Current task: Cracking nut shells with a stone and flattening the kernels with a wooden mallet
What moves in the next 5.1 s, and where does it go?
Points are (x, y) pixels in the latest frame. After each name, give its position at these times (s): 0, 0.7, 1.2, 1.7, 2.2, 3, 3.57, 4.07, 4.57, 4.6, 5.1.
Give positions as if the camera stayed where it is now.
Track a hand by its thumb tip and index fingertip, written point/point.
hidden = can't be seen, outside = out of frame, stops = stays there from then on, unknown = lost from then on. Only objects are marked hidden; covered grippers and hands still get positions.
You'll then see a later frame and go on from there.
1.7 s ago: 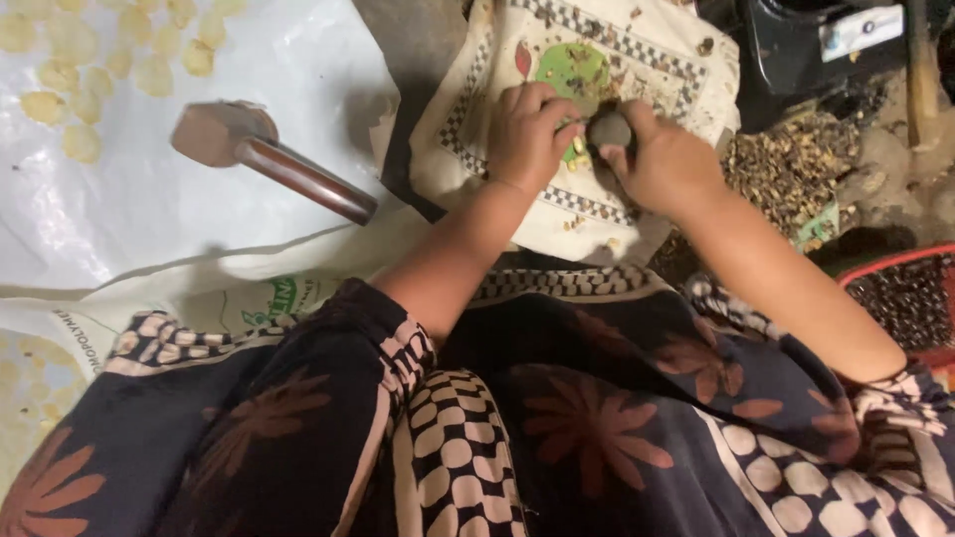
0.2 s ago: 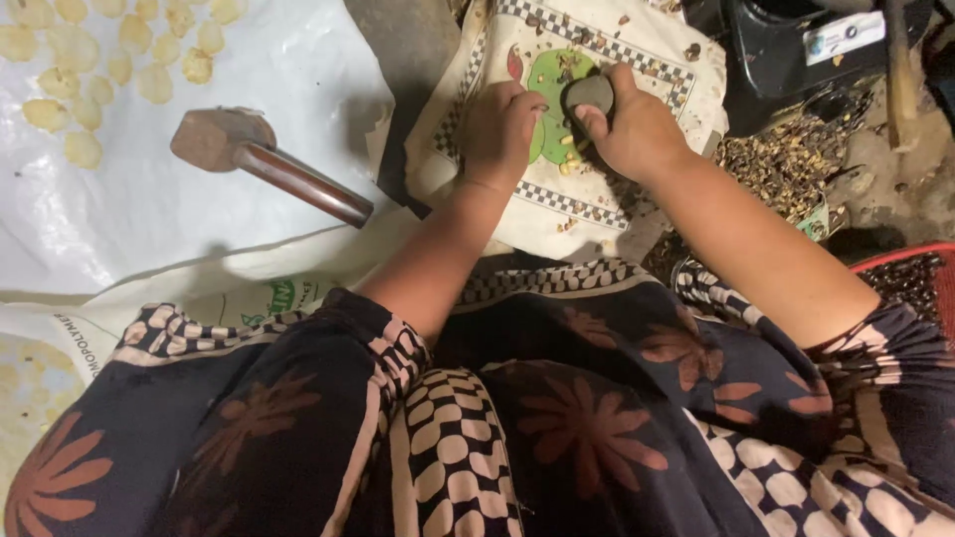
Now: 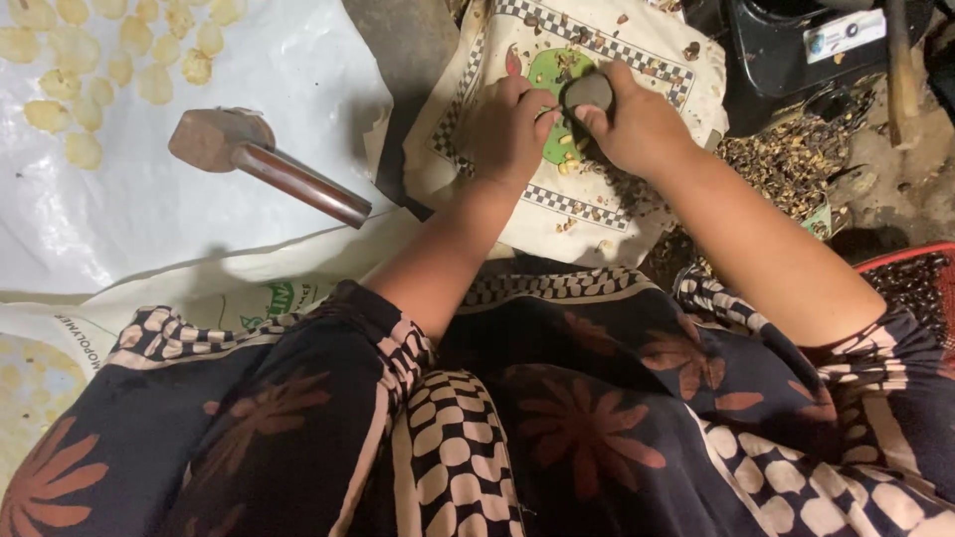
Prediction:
round grey stone: (588, 95) (572, 95) (563, 69) (588, 78) (669, 104) stops
handful of pale nut kernels: (569, 157) (569, 157) (569, 157) (569, 157) (569, 157) (569, 157) (526, 103) (515, 94) (528, 95) (527, 94) (519, 88)
left hand: (552, 115)/(548, 106) (535, 106)/(532, 107) (541, 123)/(524, 72) (543, 127)/(526, 75) (519, 115)/(522, 131) (567, 114)/(576, 104) (526, 65)/(543, 85) (510, 50)/(522, 74) (542, 87)/(545, 72) (532, 80)/(546, 71) (526, 51)/(550, 74)
right hand: (579, 111)/(603, 80) (571, 111)/(587, 84) (555, 93)/(570, 59) (589, 92)/(601, 62) (619, 139)/(622, 157) (583, 134)/(586, 137) (574, 164)/(571, 162) (598, 138)/(583, 129) (570, 122)/(563, 114) (569, 122)/(564, 113) (623, 77)/(617, 68)

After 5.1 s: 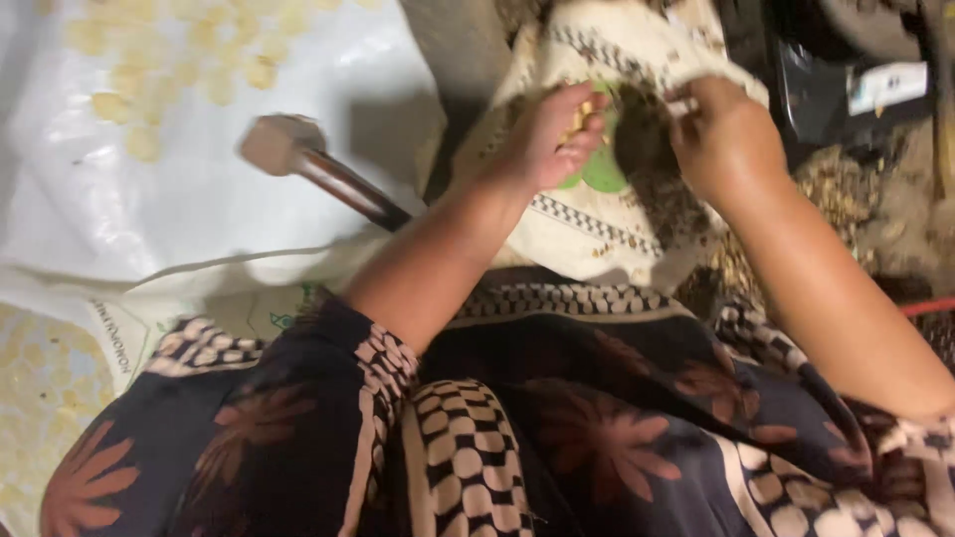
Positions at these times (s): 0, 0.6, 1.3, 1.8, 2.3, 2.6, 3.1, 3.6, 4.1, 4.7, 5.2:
wooden-handled mallet: (316, 164) (293, 184) (306, 58) (287, 98) (258, 73) (285, 132) (260, 102) (143, 60) (253, 138) (148, 104) (239, 160)
left hand: (585, 87)/(606, 110) (122, 118)/(122, 138) (253, 127)/(252, 121) (230, 154)/(217, 155) (236, 141)/(230, 139) (219, 160)/(199, 164) (209, 181)/(183, 170) (223, 150)/(210, 152) (189, 204)/(164, 187) (197, 180)/(158, 156) (165, 220)/(136, 199)
right hand: (678, 119)/(672, 110) (299, 211)/(315, 178) (278, 100)/(293, 109) (261, 129)/(294, 114) (241, 125)/(265, 160) (269, 154)/(291, 125) (245, 130)/(271, 107) (129, 104)/(147, 89) (244, 164)/(264, 132) (133, 136)/(158, 136) (235, 189)/(250, 156)

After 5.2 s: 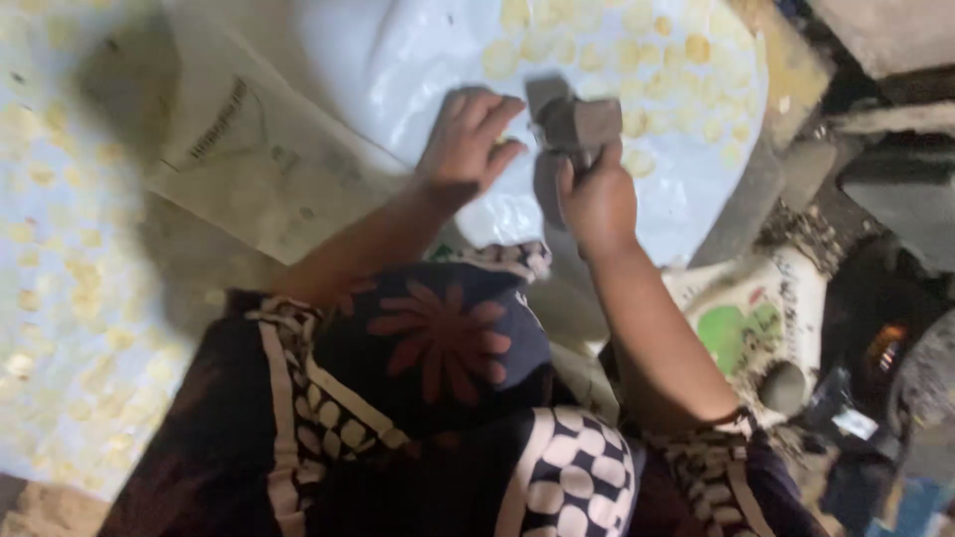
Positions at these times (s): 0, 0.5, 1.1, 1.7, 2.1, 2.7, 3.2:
wooden-handled mallet: (585, 146) (586, 116) (580, 101) (588, 77) (750, 19) (628, 56) (540, 97)
left hand: (519, 144)/(515, 105) (506, 116)/(520, 103) (486, 114)/(493, 80) (469, 135)/(468, 115) (515, 136)/(532, 131) (512, 100)/(517, 46) (447, 104)/(463, 60)
right hand: (568, 165)/(601, 155) (572, 135)/(598, 132) (565, 115)/(598, 104) (578, 97)/(602, 95) (711, 0)/(763, 35) (614, 85)/(628, 94) (530, 123)/(559, 117)

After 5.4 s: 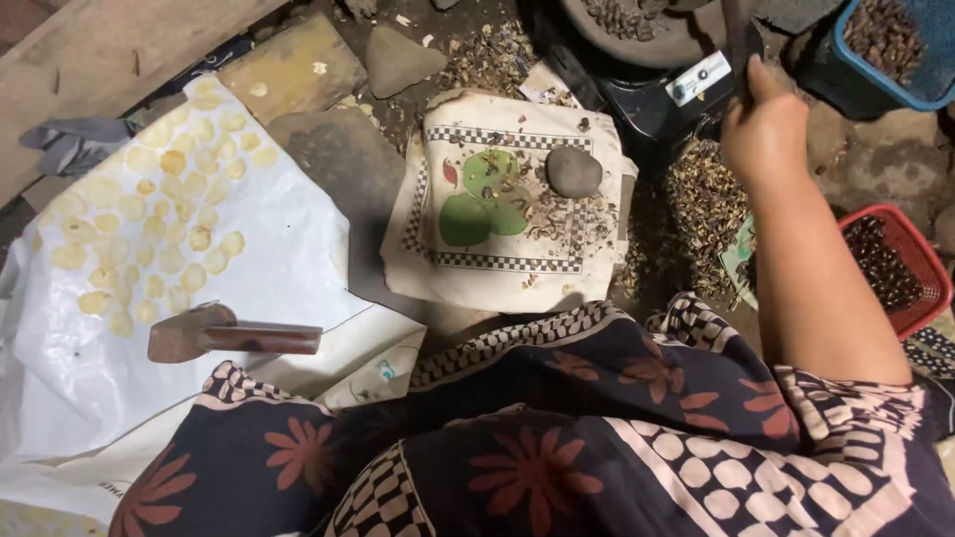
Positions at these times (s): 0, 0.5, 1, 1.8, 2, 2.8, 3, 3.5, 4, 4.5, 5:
long wooden-handled ladle: (736, 37) (742, 50) (716, 49) (744, 53) (754, 57) (752, 63) (724, 67) (732, 83) (693, 74) (798, 65) (723, 74)
handful of dark roasted nuts: hidden hidden hidden hidden hidden hidden hidden hidden hidden (524, 173) (489, 206)
right hand: (740, 98)/(749, 60) (740, 121)/(750, 74) (739, 94)/(730, 73) (766, 101)/(761, 84) (769, 101)/(778, 92) (763, 99)/(766, 87) (751, 105)/(756, 92) (752, 118)/(760, 107) (741, 127)/(747, 112) (796, 82)/(781, 57) (726, 87)/(725, 59)

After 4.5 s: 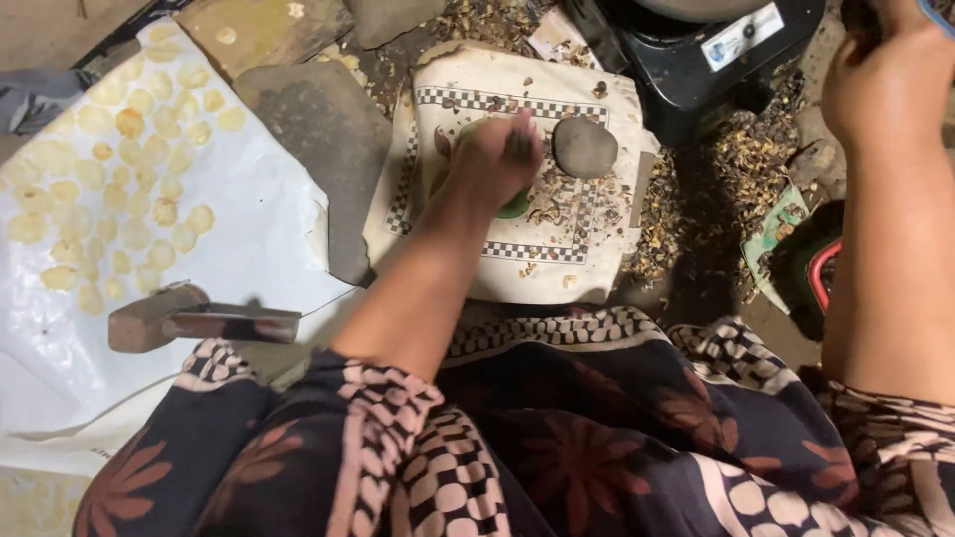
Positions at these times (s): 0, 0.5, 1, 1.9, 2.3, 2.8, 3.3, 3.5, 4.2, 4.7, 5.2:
round grey stone: (585, 146) (585, 146) (585, 146) (578, 184) (523, 200) (544, 193) (534, 172) (531, 162) (522, 149) (500, 173) (514, 162)
long wooden-handled ladle: (865, 18) (766, 30) (731, 83) stops
handful of dark roasted nuts: (518, 143) (475, 183) (405, 183) (503, 187) (500, 180) (495, 172) (491, 172) (489, 172) (475, 176) (481, 178) (487, 180)
left hand: (536, 145)/(529, 118) (473, 151)/(494, 162) (403, 142)/(410, 157) (512, 191)/(508, 180) (506, 189)/(508, 167) (502, 179)/(499, 173) (487, 185)/(483, 169) (493, 178)/(487, 171) (480, 182)/(468, 178) (478, 192)/(466, 170) (500, 188)/(488, 174)
right hand: (859, 39)/(844, 5) (769, 46)/(772, 7) (644, 137)/(642, 132) (563, 189)/(584, 164) (519, 211)/(522, 177) (530, 207)/(542, 179) (515, 187)/(518, 159) (519, 183)/(523, 152) (510, 167)/(514, 138) (490, 188)/(483, 159) (502, 179)/(508, 150)

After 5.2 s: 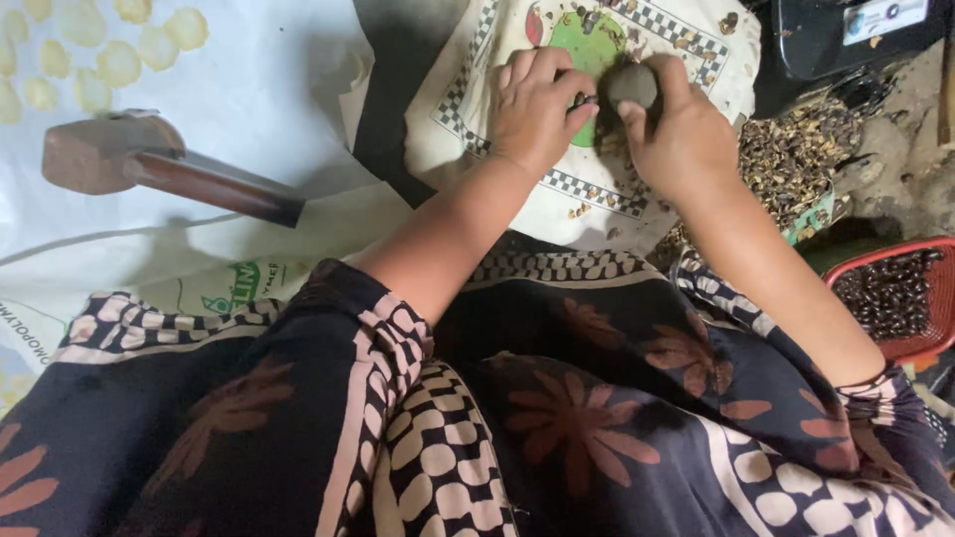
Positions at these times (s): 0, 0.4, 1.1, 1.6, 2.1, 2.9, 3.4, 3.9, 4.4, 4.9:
round grey stone: (631, 88) (628, 85) (616, 65) (612, 82) (593, 100) (599, 50) (537, 70) (575, 47) (641, 12) (641, 12)
handful of dark roasted nuts: (583, 100) (560, 89) (561, 78) (562, 71) (534, 80) (548, 60) hidden hidden hidden hidden
left hand: (593, 114)/(589, 93) (560, 100)/(561, 79) (550, 95)/(556, 71) (568, 77)/(569, 70) (541, 91)/(547, 66) (540, 75)/(552, 47) (512, 86)/(521, 44) (524, 88)/(535, 56) (543, 66)/(554, 46) (549, 38)/(554, 56)
right hand: (628, 106)/(648, 70) (621, 100)/(639, 63) (611, 83)/(633, 44) (606, 101)/(626, 56) (598, 127)/(603, 78) (591, 73)/(609, 29) (545, 84)/(549, 34) (575, 55)/(591, 23) (584, 90)/(593, 93) (724, 81)/(729, 87)

